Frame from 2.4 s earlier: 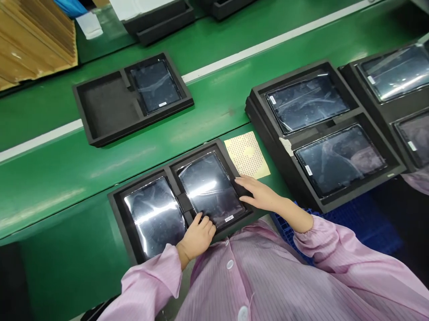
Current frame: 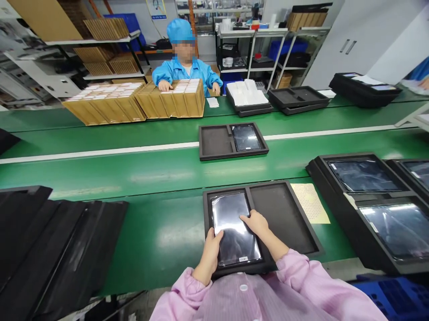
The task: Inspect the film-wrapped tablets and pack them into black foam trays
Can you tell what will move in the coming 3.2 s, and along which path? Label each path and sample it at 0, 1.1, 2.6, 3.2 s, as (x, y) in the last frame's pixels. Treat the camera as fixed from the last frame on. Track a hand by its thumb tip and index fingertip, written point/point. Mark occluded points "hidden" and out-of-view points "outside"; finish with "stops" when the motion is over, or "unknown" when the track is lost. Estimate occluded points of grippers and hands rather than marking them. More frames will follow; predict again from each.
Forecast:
film-wrapped tablet: (214, 223) (244, 249) (241, 228) (242, 228)
film-wrapped tablet: (235, 228) (243, 239) (237, 231) (238, 229)
left hand: (220, 230)/(218, 226) (229, 253)/(224, 235) (232, 196)/(230, 188) (235, 203)/(231, 186)
right hand: (243, 217)/(248, 218) (255, 242)/(252, 232) (233, 196)/(230, 187) (235, 203)/(230, 185)

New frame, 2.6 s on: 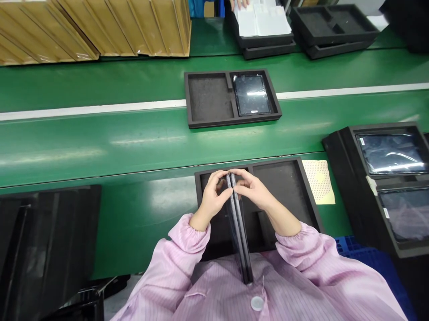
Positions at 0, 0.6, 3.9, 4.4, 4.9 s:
film-wrapped tablet: (242, 227) (243, 225) (398, 228) (423, 222) (364, 280)
film-wrapped tablet: (237, 228) (238, 225) (383, 216) hidden hidden
left hand: (232, 188)/(229, 175) (236, 198)/(229, 172) unknown
right hand: (233, 188)/(229, 173) (236, 197)/(229, 170) outside/(320, 214) (408, 237)/(397, 227) outside

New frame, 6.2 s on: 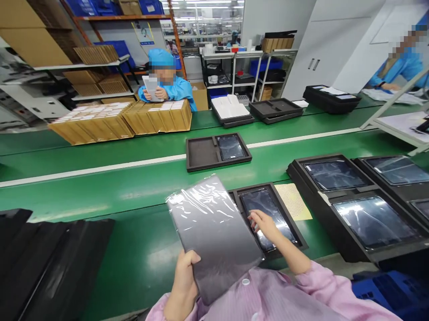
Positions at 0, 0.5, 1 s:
film-wrapped tablet: (214, 237) (238, 212) (253, 222)
left hand: (199, 258)/(197, 250) (228, 249)/(228, 238) (233, 260)/(233, 247)

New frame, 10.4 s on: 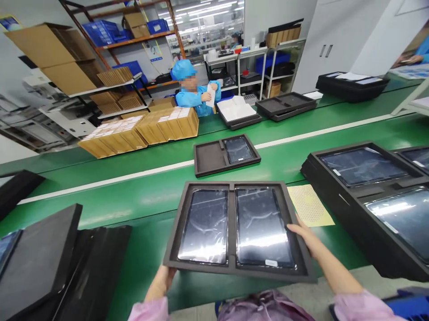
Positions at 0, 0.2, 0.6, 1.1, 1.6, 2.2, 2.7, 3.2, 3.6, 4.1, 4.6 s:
black foam tray: (236, 228) (246, 231) (243, 232) (240, 227) stops
right hand: (288, 223)/(287, 211) (284, 203)/(285, 195) (225, 196)/(224, 195) (228, 198)/(228, 197) (219, 219)/(221, 220) (237, 259)/(225, 261) (231, 198)/(232, 202) (265, 190)/(265, 189) (267, 183)/(266, 187) (302, 227)/(289, 229) (273, 192)/(274, 196)

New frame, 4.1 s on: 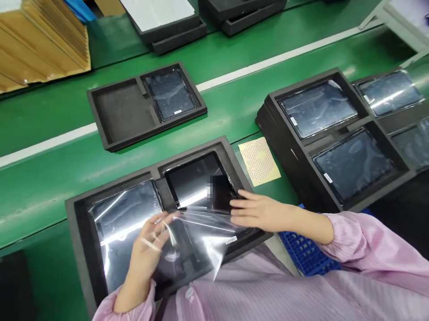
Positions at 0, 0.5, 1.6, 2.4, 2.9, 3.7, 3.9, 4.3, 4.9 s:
film-wrapped tablet: (131, 241) (131, 241) (131, 241) (112, 247) outside (156, 254) (145, 269) (117, 294) (92, 307)
film-wrapped tablet: (208, 202) (208, 202) hidden (153, 265) outside (133, 257) (144, 263) (122, 286) (106, 296)
left hand: (169, 227)/(168, 217) (167, 210)/(169, 179) (156, 257)/(160, 236) (87, 310)/(92, 269) outside (53, 266)/(102, 242) (88, 234)/(91, 208) (54, 229)/(61, 206) (54, 235)/(59, 211)
right hand: (246, 217)/(231, 222) (213, 173)/(215, 178) unknown

